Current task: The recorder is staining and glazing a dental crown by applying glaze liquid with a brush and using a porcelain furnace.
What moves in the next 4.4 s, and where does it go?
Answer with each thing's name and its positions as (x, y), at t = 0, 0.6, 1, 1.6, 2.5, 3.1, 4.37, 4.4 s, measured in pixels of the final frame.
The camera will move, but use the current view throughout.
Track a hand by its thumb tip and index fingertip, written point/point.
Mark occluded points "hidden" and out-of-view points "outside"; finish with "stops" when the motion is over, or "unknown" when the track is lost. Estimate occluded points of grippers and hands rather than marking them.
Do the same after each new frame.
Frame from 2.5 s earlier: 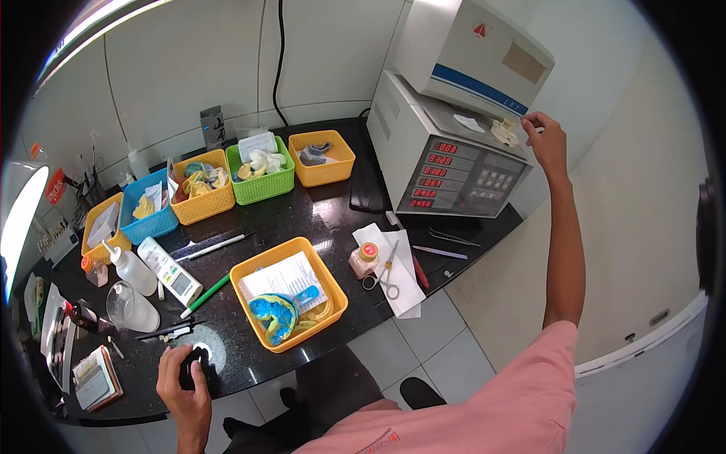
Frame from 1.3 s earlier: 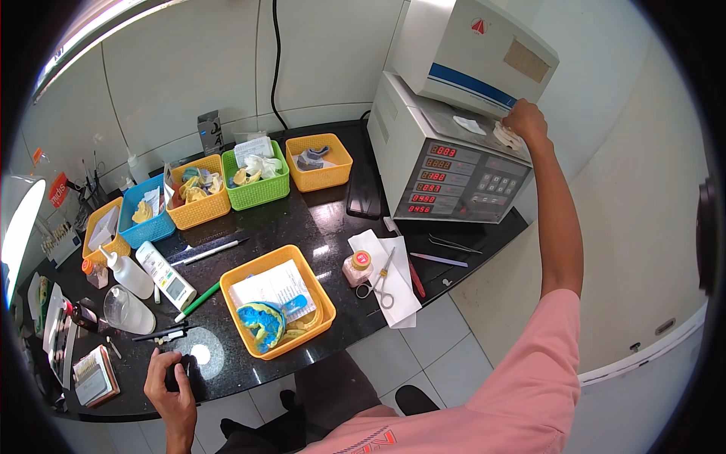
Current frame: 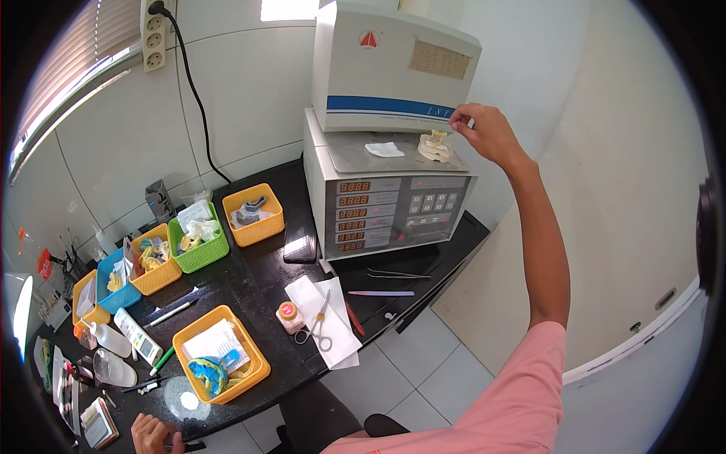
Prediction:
metal tweezers: (399, 275) (399, 275) (399, 275) (399, 275) (399, 275) (399, 275) (435, 242) (436, 237)
left hand: (173, 435)/(170, 436) (164, 432)/(160, 427) (159, 435)/(158, 437) (161, 435)/(160, 435) (165, 446)/(162, 437) (271, 448)/(274, 445) (346, 411)/(348, 407) (353, 416)/(354, 411)
right hand: (457, 122)/(456, 120) (438, 134)/(434, 132) (434, 135)/(430, 134) (434, 134)/(432, 133) (416, 251)/(409, 243) (412, 274)/(404, 263) (441, 260)/(444, 248) (446, 252)/(449, 239)

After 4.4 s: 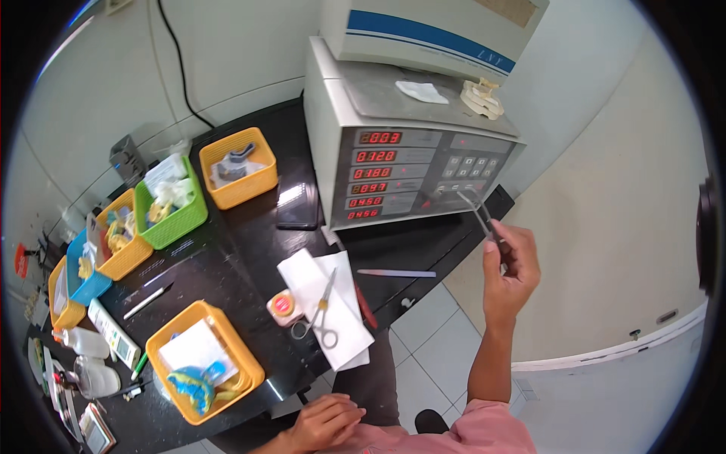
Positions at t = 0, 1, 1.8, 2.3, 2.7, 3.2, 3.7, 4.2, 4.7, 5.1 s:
metal tweezers: (482, 218) (526, 101) (507, 87) (505, 85) (505, 84) (507, 84) (507, 81) (479, 80) (483, 70) (460, 229)
small ivory dental crown: hidden (475, 87) (475, 87) (475, 87) (475, 87) (473, 88) (470, 84) (435, 91) (424, 95) (424, 95)
left hand: (358, 412)/(360, 408) (375, 337)/(374, 335) (362, 341)/(359, 338) (366, 341)/(364, 337) (368, 342)/(366, 339) (367, 342)/(364, 338) (367, 342)/(364, 340) (371, 344)/(363, 338) (368, 343)/(366, 339) (359, 338)/(351, 333)
right hand: (488, 236)/(494, 222) (531, 114)/(531, 99) (514, 93)/(508, 84) (511, 89)/(500, 79) (509, 88)/(499, 80) (513, 88)/(502, 79) (512, 84)/(504, 77) (486, 81)/(474, 72) (492, 71)/(481, 58) (470, 226)/(465, 219)

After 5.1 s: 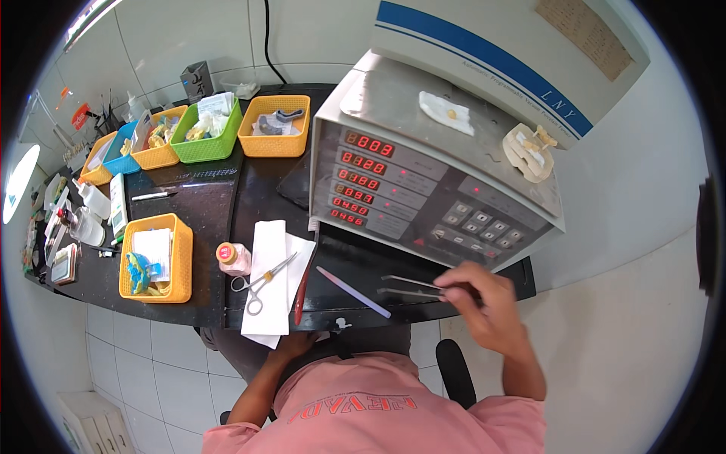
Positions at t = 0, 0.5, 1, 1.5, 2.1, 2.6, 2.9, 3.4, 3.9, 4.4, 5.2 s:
metal tweezers: (425, 286) (385, 274) (388, 270) (379, 269) stops
small ivory dental crown: (451, 113) (451, 113) (451, 113) (451, 113) (462, 102) (388, 177) (334, 235) (259, 318) (242, 338) (237, 339) (232, 353)
left hand: (320, 331)/(317, 323) (329, 342)/(330, 333) (302, 360)/(306, 351) (263, 365)/(267, 357) (266, 365)/(267, 352) (266, 365)/(268, 352) (266, 361)/(268, 350) (229, 340)/(224, 322) (233, 341)/(219, 325) (230, 343)/(217, 327) (227, 360)/(212, 343)
right hand: (445, 289)/(442, 279) (399, 279)/(400, 269) (401, 274)/(403, 263) (462, 219)/(463, 217) (461, 98)/(477, 103) (476, 72)/(485, 77) (314, 214)/(326, 215) (245, 319)/(248, 303) (237, 337)/(236, 328) (229, 340)/(226, 326) (223, 354)/(221, 338)

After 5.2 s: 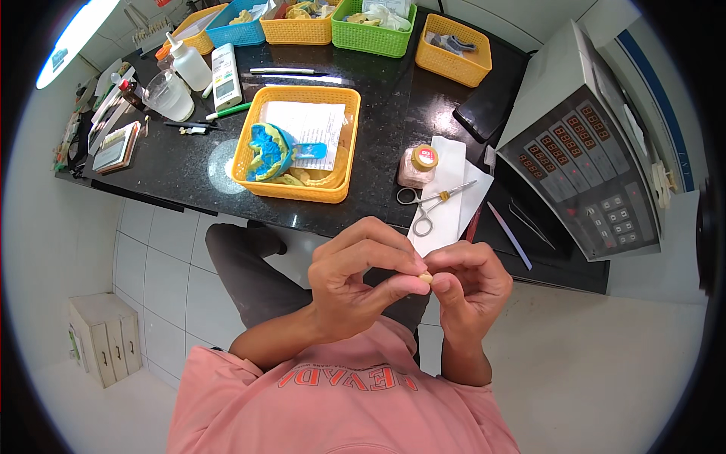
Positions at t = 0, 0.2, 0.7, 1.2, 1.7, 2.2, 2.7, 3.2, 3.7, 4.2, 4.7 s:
small ivory dental crown: (425, 278) (421, 277) (418, 273) (431, 259) (444, 244) (445, 255) (447, 232) (451, 225) (454, 228) (462, 221) hidden
left hand: (428, 286)/(419, 262) (424, 284)/(413, 263) (416, 275)/(404, 256) (230, 265)/(207, 213) (387, 278)/(377, 244) (431, 263)/(434, 243) (440, 245)/(439, 225) (446, 239)/(441, 220) (445, 238)/(442, 221) (436, 242)/(443, 222) (352, 273)/(362, 256)
right hand: (425, 279)/(429, 258) (419, 276)/(426, 253) (416, 276)/(422, 259) (454, 360)/(444, 328) (447, 242)/(433, 229) (448, 257)/(445, 246) (450, 235)/(451, 223) (451, 233)/(454, 221) (452, 235)/(454, 225) (460, 225)/(464, 216) (453, 178)/(452, 171)

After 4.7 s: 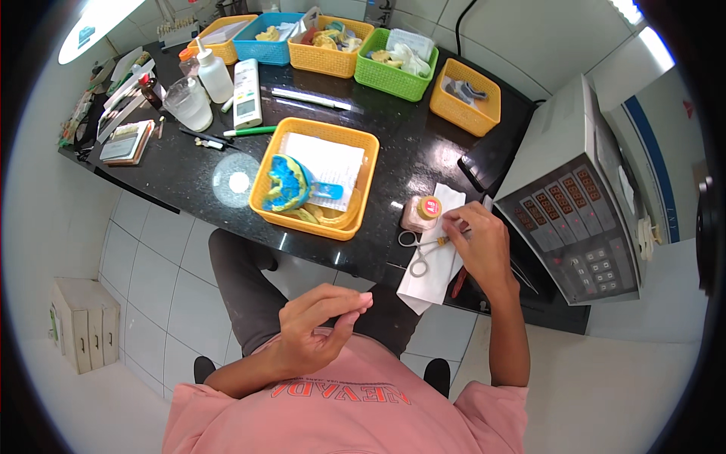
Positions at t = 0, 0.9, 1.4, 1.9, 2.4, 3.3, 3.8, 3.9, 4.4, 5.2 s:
small ivory dental crown: hidden hidden hidden (445, 223) (444, 220) (431, 281) (425, 289) (424, 289) (421, 290) (415, 287)
yellow dental arch model: (385, 58) (389, 55) (419, 116) (396, 293) (393, 269) (404, 272) (410, 277) (410, 277) (409, 274) (405, 273)
left hand: (352, 306)/(365, 293) (276, 291)/(279, 278) (371, 290)/(378, 223) (398, 300)/(404, 255) (393, 272)/(392, 226) (410, 292)/(398, 223) (415, 302)/(405, 228) (415, 302)/(405, 228) (414, 300)/(405, 228) (409, 298)/(400, 227)
right hand: (451, 224)/(450, 217) (405, 53)/(409, 53) (468, 132)/(464, 120) (467, 286)/(469, 278) (452, 222)/(452, 214) (438, 275)/(436, 261) (425, 290)/(430, 273) (427, 289)/(433, 274) (431, 286)/(432, 274) (420, 289)/(419, 277)

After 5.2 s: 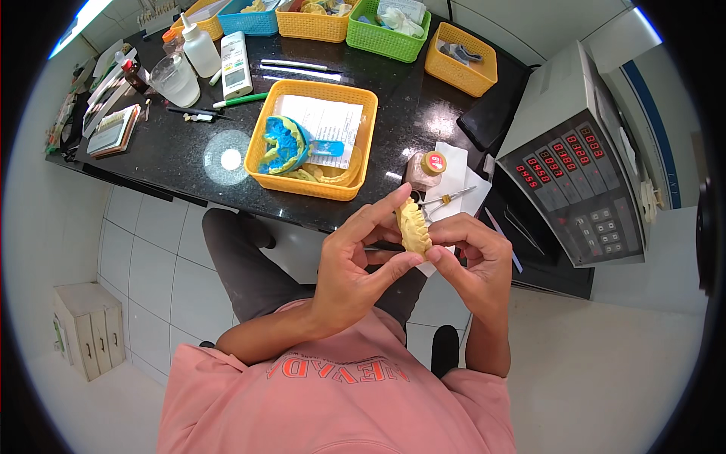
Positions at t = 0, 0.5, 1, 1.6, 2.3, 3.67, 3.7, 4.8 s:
yellow dental arch model: (414, 229) (415, 229) (413, 224) (404, 217) (414, 244) (453, 177) (455, 161) (395, 18)
left hand: (419, 257)/(405, 182) (422, 249)/(409, 183) (423, 245)/(404, 179) (412, 241)/(393, 170) (417, 260)/(413, 188) (417, 240)/(423, 202) (411, 240)/(418, 201) (305, 259)/(314, 250)
right hand: (429, 247)/(428, 234) (430, 253)/(436, 231) (426, 250)/(437, 226) (424, 242)/(440, 218) (425, 255)/(454, 247) (473, 147)/(467, 141) (474, 130)/(466, 127) (400, 6)/(397, 3)

